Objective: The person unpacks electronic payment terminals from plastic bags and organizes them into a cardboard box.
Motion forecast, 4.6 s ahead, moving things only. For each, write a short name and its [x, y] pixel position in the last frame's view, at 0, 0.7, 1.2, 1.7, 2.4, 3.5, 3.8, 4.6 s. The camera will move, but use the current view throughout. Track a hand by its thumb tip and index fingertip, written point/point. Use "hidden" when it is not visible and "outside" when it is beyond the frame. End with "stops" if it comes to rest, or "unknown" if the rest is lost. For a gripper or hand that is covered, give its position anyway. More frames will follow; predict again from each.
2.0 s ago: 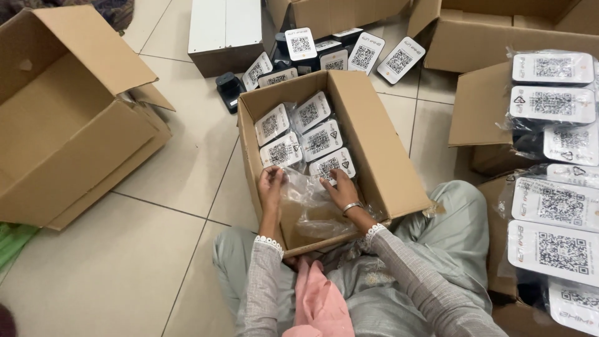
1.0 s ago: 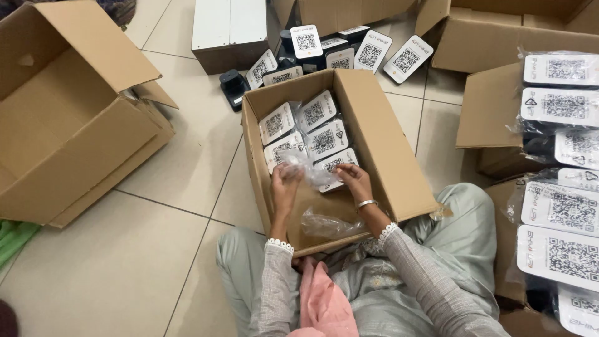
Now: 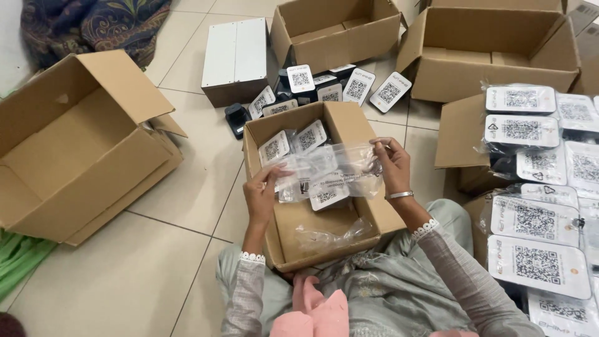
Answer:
clear plastic bag: [328, 171] [332, 163] [314, 150] [308, 163] [344, 169] [359, 142] [367, 127] [371, 149]
left hand: [281, 169]/[286, 164] [287, 164]/[280, 142] [272, 159]/[265, 138] [255, 166]/[258, 155] [303, 175]/[314, 169] [348, 171]/[355, 163] [357, 142]/[367, 121] [351, 152]/[358, 131]
right hand: [376, 145]/[371, 145] [377, 124]/[370, 126] [393, 131]/[371, 129] [363, 149]/[363, 150] [352, 158]/[352, 156] [374, 127]/[369, 129] [376, 127]/[377, 128] [391, 127]/[386, 129]

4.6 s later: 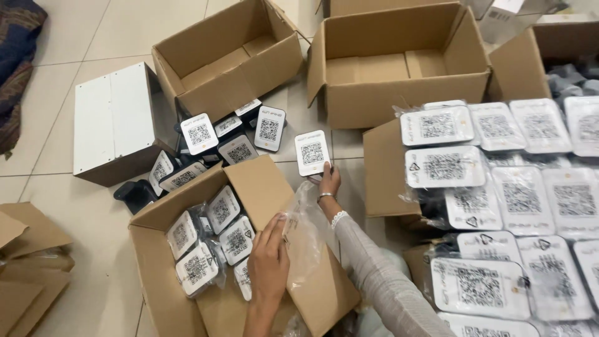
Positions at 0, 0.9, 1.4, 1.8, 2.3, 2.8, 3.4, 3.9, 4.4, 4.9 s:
black payment terminal with white QR face: [312, 153] [284, 295] outside outside outside [240, 310] [238, 314] stops
clear plastic bag: [303, 232] outside outside [169, 336] [185, 317] [246, 299] [223, 271] [224, 308] [226, 299] [233, 288]
left hand: [281, 242]/[282, 215] [212, 313]/[211, 297] [212, 310]/[215, 284] [205, 316]/[204, 290] [225, 314]/[227, 279] [275, 318]/[277, 285] [220, 308]/[200, 291] [190, 306]/[194, 285] [164, 281]/[172, 265] [228, 273]/[192, 260]
right hand: [329, 161]/[325, 162] [316, 245]/[301, 238] [295, 258]/[280, 259] [286, 277]/[284, 265] [273, 295]/[275, 278] [263, 289]/[267, 273] [233, 283]/[232, 276] [251, 264]/[227, 273] [263, 259]/[263, 254] [249, 291]/[260, 246]

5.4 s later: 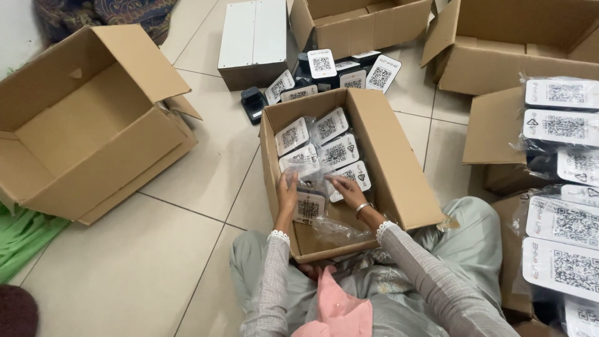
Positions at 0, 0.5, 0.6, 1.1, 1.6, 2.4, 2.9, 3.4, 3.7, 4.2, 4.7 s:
black payment terminal with white QR face: [309, 206] [320, 207] [323, 208] [326, 210] [329, 207] [329, 204] [327, 204] [315, 185] [313, 189] [304, 188] [304, 187]
clear plastic bag: [310, 187] [320, 190] [323, 192] [327, 196] [330, 195] [329, 199] [327, 201] [315, 185] [313, 189] [304, 188] [304, 187]
left hand: [296, 173]/[290, 167] [305, 182]/[307, 180] [311, 187]/[312, 182] [315, 191]/[316, 187] [335, 205]/[323, 193] [329, 198]/[323, 191] [324, 199]/[320, 193] [291, 184]/[297, 184] [297, 197]/[301, 191] [307, 198]/[304, 194] [322, 196]/[307, 195]
right hand: [332, 181]/[325, 175] [336, 178]/[328, 178] [335, 180]/[328, 179] [336, 181]/[331, 179] [340, 179]/[342, 181] [326, 200]/[327, 184] [324, 206]/[330, 188] [341, 174]/[343, 174] [328, 198]/[333, 181] [321, 210]/[322, 184] [332, 196]/[331, 183]

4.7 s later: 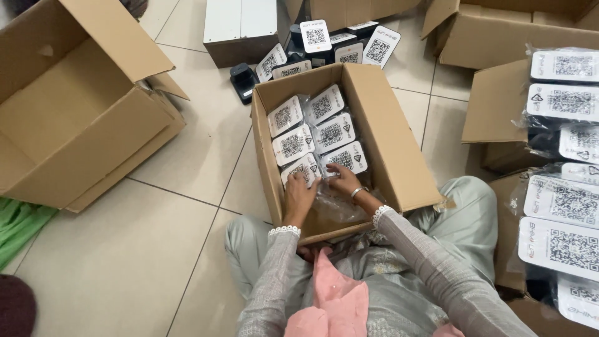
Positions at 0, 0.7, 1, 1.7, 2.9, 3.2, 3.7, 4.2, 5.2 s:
clear plastic bag: [337, 204] [345, 213] [344, 208] [344, 192] [378, 188] [474, 242] [469, 268] [424, 218] [399, 157]
left hand: [319, 179]/[303, 179] [328, 205]/[319, 192] [317, 191]/[313, 188] [284, 178]/[294, 172] [294, 159]/[299, 155] [322, 146]/[325, 129] [327, 148]/[327, 139] [279, 127]/[279, 125] [351, 167]/[355, 160]
right hand: [329, 179]/[327, 165] [353, 195]/[363, 175] [350, 199]/[367, 182] [365, 193]/[361, 173] [403, 148]/[377, 159] [391, 168]/[341, 160] [366, 163]/[325, 150] [408, 148]/[362, 123] [401, 150]/[380, 150]

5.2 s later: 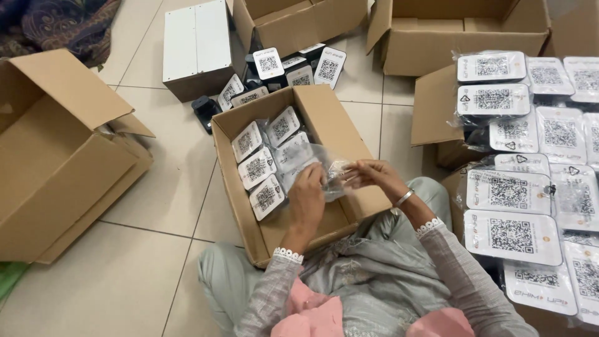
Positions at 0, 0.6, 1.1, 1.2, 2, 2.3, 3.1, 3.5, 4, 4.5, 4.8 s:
black payment terminal with white QR face: [300, 79] [300, 79] [300, 79] [300, 79] [293, 72] [307, 89] [294, 151] [291, 165] [266, 168] [287, 179] [318, 208]
clear plastic bag: [320, 170] [295, 165] [293, 158] [288, 154] [248, 120] [248, 131] [265, 174] [249, 166] [257, 162] [293, 177] [317, 191]
open cardboard box of terminals: [292, 174] [274, 173] [262, 194] [261, 194] [272, 178] stops
left hand: [318, 181]/[320, 173] [297, 193]/[303, 180] [283, 156]/[290, 150] [272, 143]/[280, 135] [252, 145]/[257, 137] [240, 140]/[241, 135] [254, 139]/[253, 134] [265, 140]/[263, 133] [301, 156]/[299, 146] [322, 164]/[321, 153] [307, 163]/[309, 153]
right hand: [362, 159]/[346, 161] [324, 167]/[319, 138] [311, 159]/[296, 140] [305, 137]/[297, 128] [305, 89]/[305, 82] [331, 95]/[322, 102] [321, 138]/[307, 141] [314, 153]/[305, 156] [301, 175]/[297, 162] [311, 177]/[312, 169] [318, 186]/[319, 184]

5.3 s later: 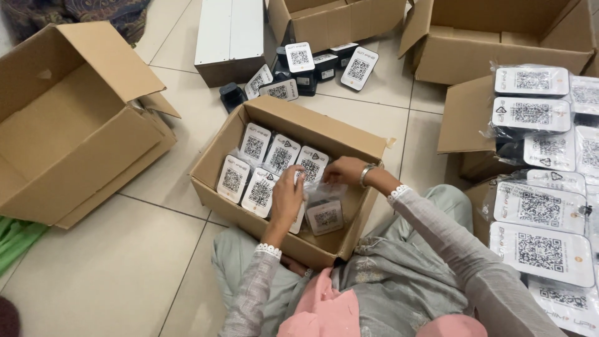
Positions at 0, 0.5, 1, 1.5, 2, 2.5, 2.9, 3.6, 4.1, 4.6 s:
black payment terminal with white QR face: [325, 215] [325, 215] [325, 215] [326, 213] [328, 204] [333, 203] [337, 205] [322, 171] [339, 186] [338, 189]
clear plastic bag: [324, 198] [325, 193] [325, 193] [321, 193] [327, 194] [330, 194] [335, 199] [322, 171] [339, 186] [338, 189]
left hand: [304, 179]/[306, 172] [290, 188]/[293, 182] [285, 196]/[282, 173] [305, 186]/[308, 182] [319, 194]/[315, 190] [330, 195]/[324, 187] [332, 207]/[329, 187] [302, 179]/[308, 177] [331, 196]/[333, 196] [336, 201]/[334, 204]
right hand: [332, 180]/[325, 180] [347, 179]/[340, 178] [347, 177]/[356, 144] [329, 185]/[325, 185] [332, 187]/[325, 183] [332, 184]/[330, 179] [337, 176]/[333, 171] [336, 176]/[346, 153] [351, 187]/[357, 170] [357, 183]/[356, 175]

